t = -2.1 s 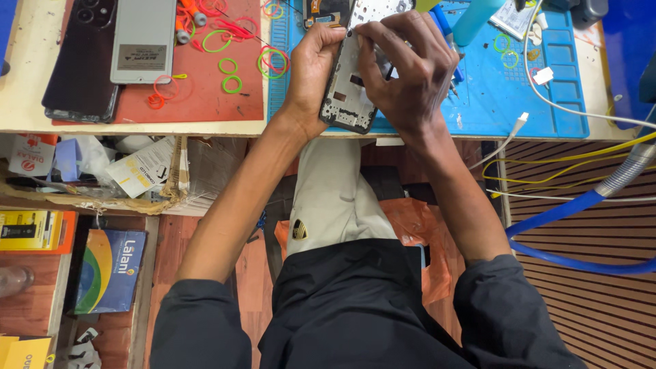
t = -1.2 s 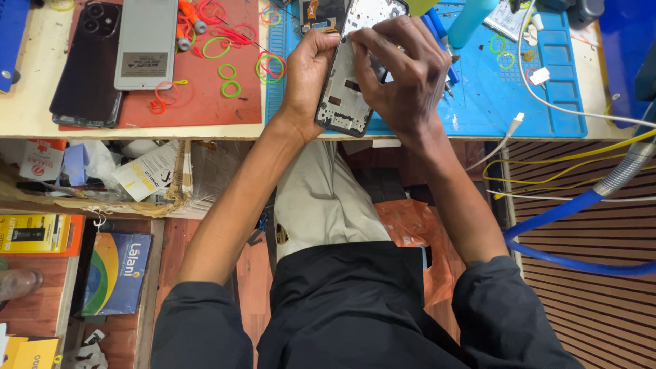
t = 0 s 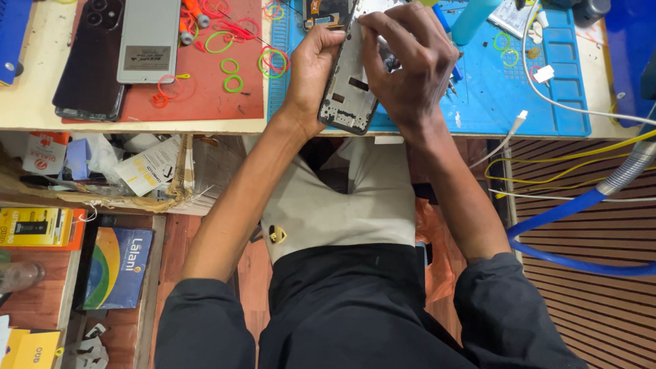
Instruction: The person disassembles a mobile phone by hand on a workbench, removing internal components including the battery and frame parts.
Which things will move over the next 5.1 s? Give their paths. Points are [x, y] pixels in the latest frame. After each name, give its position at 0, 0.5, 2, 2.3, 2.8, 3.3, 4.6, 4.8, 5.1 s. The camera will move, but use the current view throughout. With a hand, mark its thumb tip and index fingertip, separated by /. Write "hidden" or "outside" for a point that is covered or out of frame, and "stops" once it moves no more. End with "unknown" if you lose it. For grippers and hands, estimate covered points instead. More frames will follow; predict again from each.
right hand: [370, 31]/[364, 22] [367, 41]/[359, 28] [368, 31]/[363, 20] [364, 45]/[356, 34] [366, 33]/[360, 23] [365, 40]/[358, 29] [365, 37]/[361, 28] [368, 42]/[362, 31] [371, 29]/[367, 19]

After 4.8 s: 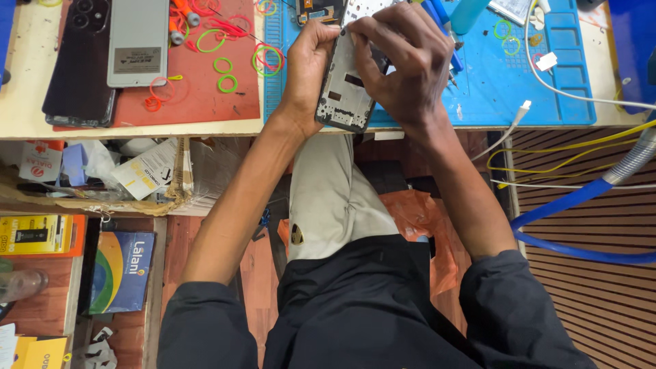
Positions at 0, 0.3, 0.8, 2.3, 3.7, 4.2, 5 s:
right hand: [364, 36]/[358, 25] [367, 23]/[363, 13] [372, 18]/[367, 5] [364, 37]/[356, 25] [359, 38]/[350, 24] [358, 38]/[350, 26] [358, 32]/[354, 21]

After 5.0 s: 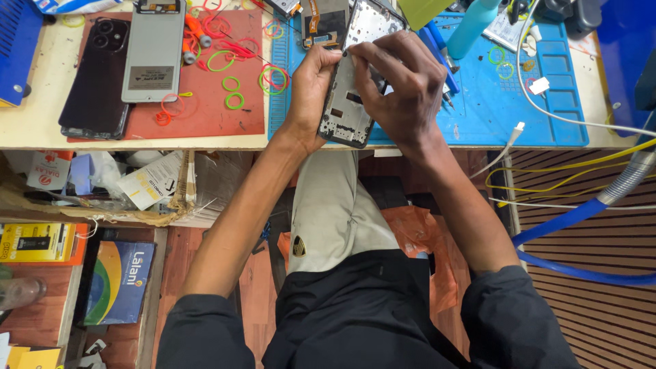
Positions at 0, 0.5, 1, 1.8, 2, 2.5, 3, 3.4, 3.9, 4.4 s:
left hand: [332, 50]/[361, 52] [337, 50]/[371, 50] [330, 52]/[366, 49] [332, 53]/[363, 40] [333, 53]/[365, 43] [332, 53]/[364, 30] stops

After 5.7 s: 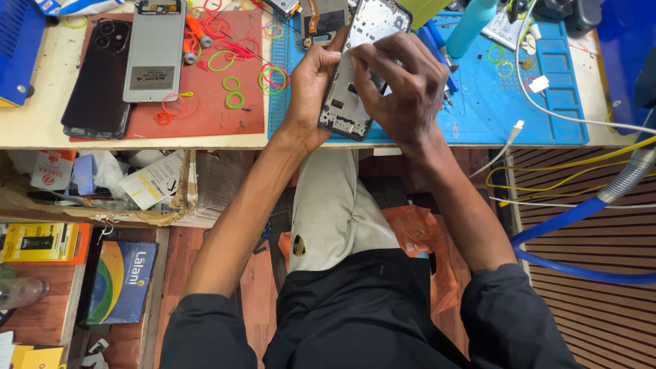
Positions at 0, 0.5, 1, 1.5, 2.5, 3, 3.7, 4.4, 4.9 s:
left hand: [332, 52]/[364, 26] [331, 52]/[363, 21] [332, 53]/[363, 24] [332, 52]/[362, 23] [332, 54]/[364, 23] [332, 53]/[361, 21] [330, 55]/[358, 51] stops

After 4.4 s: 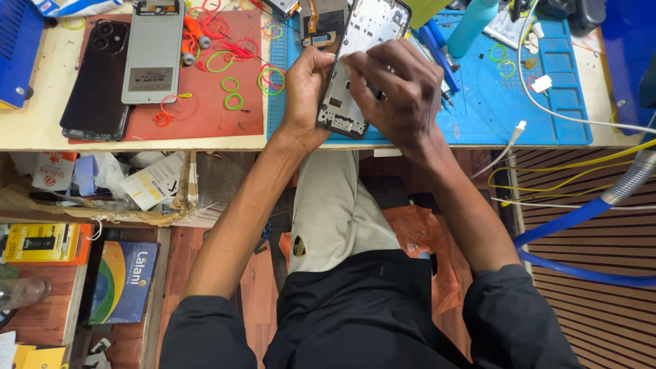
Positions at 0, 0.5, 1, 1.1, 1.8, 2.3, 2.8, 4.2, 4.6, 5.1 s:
left hand: [326, 53]/[358, 54] [326, 53]/[359, 51] [326, 55]/[358, 54] [326, 56]/[358, 54] [327, 53]/[357, 55] [327, 52]/[361, 49] [328, 53]/[361, 48] [340, 66]/[352, 23] [336, 61]/[353, 25] [335, 51]/[356, 28]
right hand: [355, 65]/[352, 57] [353, 67]/[350, 60] [351, 70]/[348, 62] [351, 71]/[348, 64] [358, 62]/[354, 54] [359, 62]/[353, 54] [360, 64]/[352, 56] [367, 47]/[367, 38] stops

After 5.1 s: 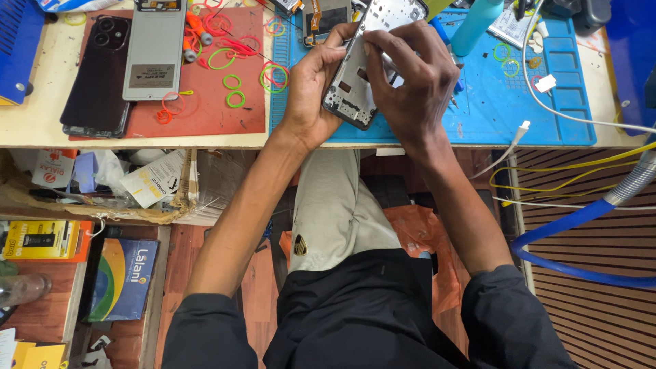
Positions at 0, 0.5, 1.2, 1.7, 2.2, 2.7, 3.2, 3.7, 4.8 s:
right hand: [373, 49]/[371, 35] [373, 50]/[371, 38] [363, 62]/[356, 49] [356, 68]/[350, 60] [369, 51]/[367, 39] [367, 53]/[364, 41] [363, 63]/[354, 51] [351, 67]/[347, 58] [351, 73]/[346, 64]

